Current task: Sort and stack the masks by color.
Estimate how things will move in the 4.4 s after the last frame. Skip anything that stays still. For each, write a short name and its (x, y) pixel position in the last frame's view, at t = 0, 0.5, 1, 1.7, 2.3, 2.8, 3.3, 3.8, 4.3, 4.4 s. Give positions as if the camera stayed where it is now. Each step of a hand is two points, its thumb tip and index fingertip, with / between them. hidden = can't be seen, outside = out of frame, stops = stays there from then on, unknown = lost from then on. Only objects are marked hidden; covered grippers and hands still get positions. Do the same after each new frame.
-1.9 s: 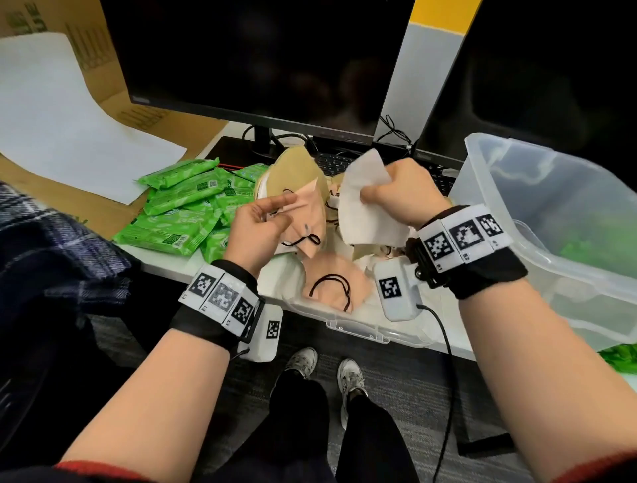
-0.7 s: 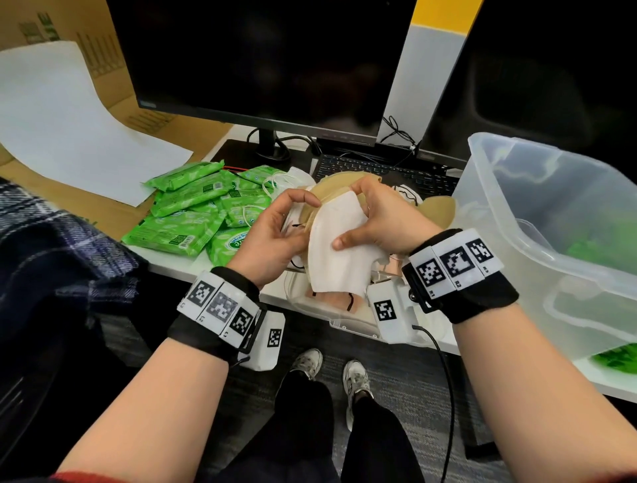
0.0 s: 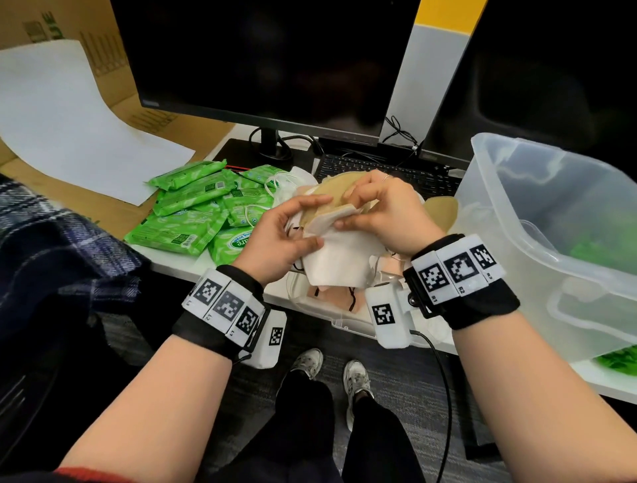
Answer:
stack of tan, pink and white masks: (330, 193) (303, 196) (323, 206) (328, 198) (340, 222) (340, 226) (340, 229) (354, 232) (353, 212) (354, 212)
white mask: (340, 249) (360, 226) (361, 232) (349, 218) hidden hidden hidden (314, 264) (323, 262) (325, 262)
left hand: (322, 243)/(331, 201) (279, 189)/(301, 211) (308, 226)/(308, 208) (318, 215)/(331, 200) (332, 220)/(336, 212) (334, 223)/(333, 197) (326, 228)/(332, 198) (337, 238)/(332, 201) (336, 224)/(334, 209) (336, 222)/(336, 211)
right hand: (330, 224)/(338, 216) (362, 200)/(377, 199) (359, 244)/(374, 241) (339, 196)/(349, 193) (344, 201)/(355, 199) (341, 207)/(354, 191) (345, 233)/(358, 226) (351, 221)/(356, 220) (367, 192)/(370, 176) (365, 195)/(375, 167)

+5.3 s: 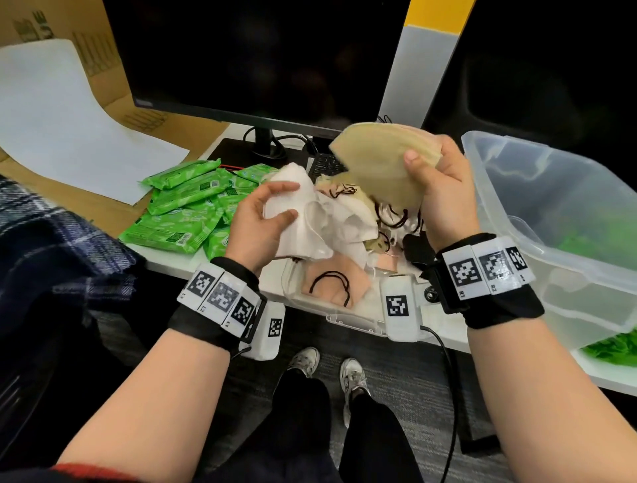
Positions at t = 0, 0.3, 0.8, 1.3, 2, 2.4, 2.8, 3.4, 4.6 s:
stack of tan, pink and white masks: (383, 161) (318, 243) (329, 216) (326, 242) (335, 223) (329, 241) (329, 249) (341, 240) (316, 195)
white mask: (299, 211) (308, 178) (301, 229) (316, 184) (305, 176) (321, 177) (328, 184) hidden hidden
left hand: (295, 212)/(298, 182) (297, 195)/(308, 185) (295, 171)/(320, 205) (318, 221)/(328, 209) (305, 208)/(318, 188) (316, 202)/(331, 194) (329, 227)/(341, 200) (334, 239)/(342, 214) (300, 206)/(318, 173)
right hand: (406, 150)/(404, 145) (330, 197)/(327, 200) (324, 200)/(327, 211) (334, 211)/(339, 209) (366, 189)/(378, 176) (331, 210)/(344, 184) (326, 219)/(345, 207) (342, 210)/(365, 166) (372, 171)/(376, 165)

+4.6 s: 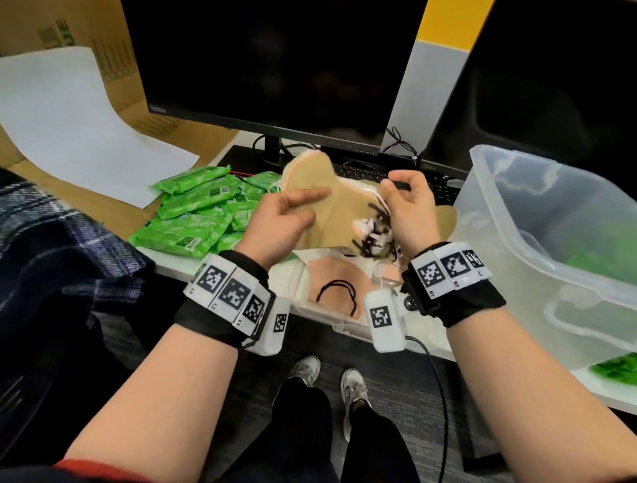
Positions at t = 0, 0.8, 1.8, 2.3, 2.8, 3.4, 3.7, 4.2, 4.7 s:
stack of tan, pink and white masks: (326, 204) (260, 189) (311, 201) (322, 194) (299, 187) (292, 181) (291, 183) (324, 199) (320, 200)
pink mask with black loops: (338, 286) (336, 215) (324, 194) (335, 193) (310, 190) (298, 188) (295, 190) hidden hidden
white mask: hidden hidden (343, 210) (342, 223) (343, 214) (350, 228) (340, 234) (344, 238) (340, 234)
left hand: (310, 215)/(330, 182) (269, 200)/(265, 169) (336, 228)/(338, 205) (330, 233)/(326, 175) (312, 217)/(311, 190) (323, 201)/(301, 183) (294, 168)/(304, 175) (327, 229)/(333, 217) (331, 225)/(321, 189)
right hand: (382, 182)/(386, 176) (360, 216)/(370, 216) (360, 200)/(367, 168) (355, 215)/(367, 203) (368, 202)/(378, 203) (353, 218)/(362, 193) (344, 223)/(342, 203) (352, 215)/(345, 183) (354, 206)/(352, 190)

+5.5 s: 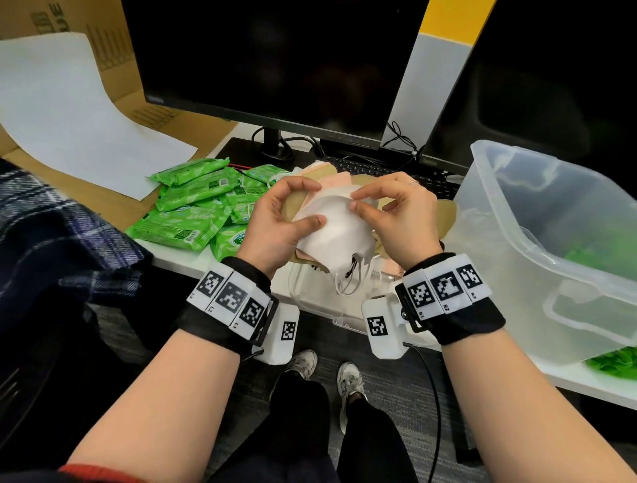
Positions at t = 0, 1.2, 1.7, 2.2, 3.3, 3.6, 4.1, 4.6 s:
stack of tan, pink and white masks: (318, 194) (317, 190) (333, 197) (330, 207) (324, 225) (314, 215) (333, 194) (329, 222)
white mask: (336, 229) (334, 234) (343, 250) (359, 247) (360, 184) (339, 230) (344, 241) (358, 233)
left hand: (324, 221)/(318, 190) (325, 240)/(336, 201) (331, 238)/(341, 205) (336, 242)/(345, 202) (309, 195)/(326, 189) (327, 233)/(335, 194) (337, 232)/(340, 207) (340, 226)/(343, 199)
right hand: (348, 200)/(350, 191) (353, 209)/(341, 188) (345, 220)/(356, 219) (358, 218)/(371, 191) (357, 209)/(371, 210) (363, 197)/(358, 186) (355, 214)/(376, 215) (370, 201)/(384, 204)

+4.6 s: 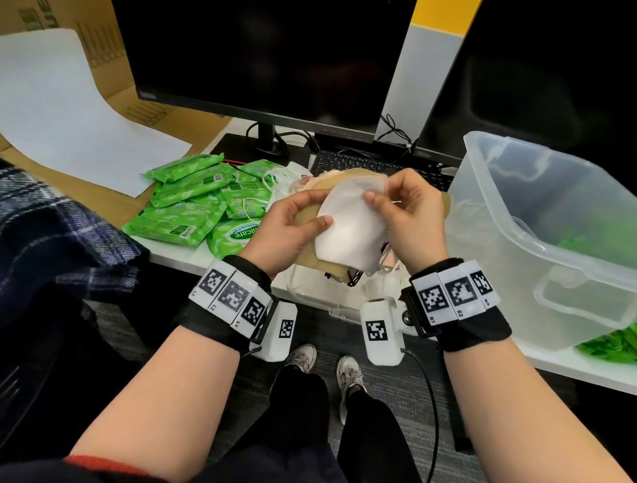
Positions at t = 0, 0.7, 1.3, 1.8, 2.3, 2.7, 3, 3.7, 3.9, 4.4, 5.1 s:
stack of tan, pink and white masks: (323, 214) (335, 213) (321, 193) (231, 159) (232, 168) (237, 172) (241, 177) (244, 169) (292, 174) (290, 181) (276, 194)
white mask: (352, 224) (337, 218) hidden hidden hidden hidden hidden hidden hidden hidden hidden
white mask: hidden hidden hidden (288, 216) (288, 216) (283, 199) (279, 187) (365, 171) (339, 167) (313, 169) (314, 186)
left hand: (334, 218)/(337, 191) (324, 213)/(303, 146) (302, 197)/(248, 133) (238, 172)/(240, 153) (243, 181)/(235, 152) (246, 186)/(240, 159) (246, 189)/(248, 166) (283, 194)/(260, 172) (328, 205)/(309, 177) (340, 202)/(326, 189) (304, 194)/(290, 210)
right hand: (363, 192)/(376, 195) (342, 191)/(342, 184) (341, 222)/(360, 168) (315, 193)/(329, 173) (294, 256)/(311, 222) (303, 237)/(301, 222) (316, 186)/(310, 183) (405, 165)/(400, 165) (360, 164)/(358, 151) (329, 205)/(309, 182) (332, 188)/(346, 189)

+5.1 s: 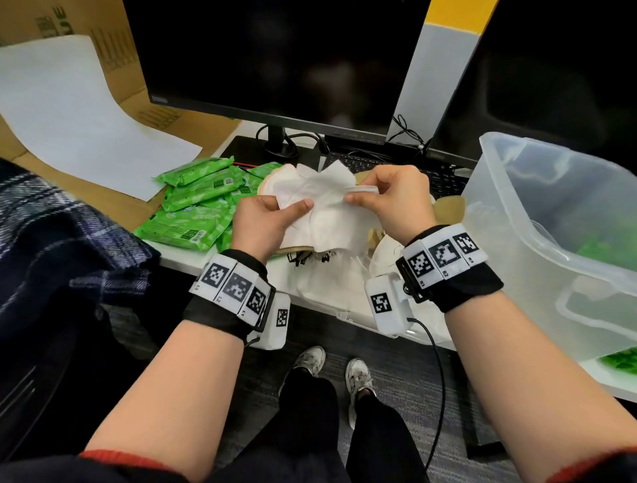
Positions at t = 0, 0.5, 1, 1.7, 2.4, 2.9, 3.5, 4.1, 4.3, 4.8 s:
stack of tan, pink and white masks: (287, 199) (268, 174) (292, 181) (324, 198) (350, 234) (348, 256) (360, 260) (359, 227) (360, 227) (329, 208)
white mask: (330, 207) (339, 217) (347, 229) (380, 287) hidden hidden hidden hidden hidden hidden
left hand: (314, 199)/(301, 215) (287, 190)/(267, 177) (310, 189)/(317, 193) (342, 241)/(346, 204) (366, 258)/(370, 226) (350, 277)/(358, 226) (355, 278)/(363, 236) (334, 203)/(299, 186) (340, 223)/(289, 170) (325, 224)/(333, 199)
right hand: (343, 193)/(358, 195) (356, 199)/(380, 196) (332, 233)/(341, 227) (352, 221)/(360, 197) (361, 250)/(377, 224) (348, 272)/(369, 257) (351, 246)/(385, 210) (358, 228)/(370, 208) (347, 268)/(369, 216) (382, 226)/(384, 191)

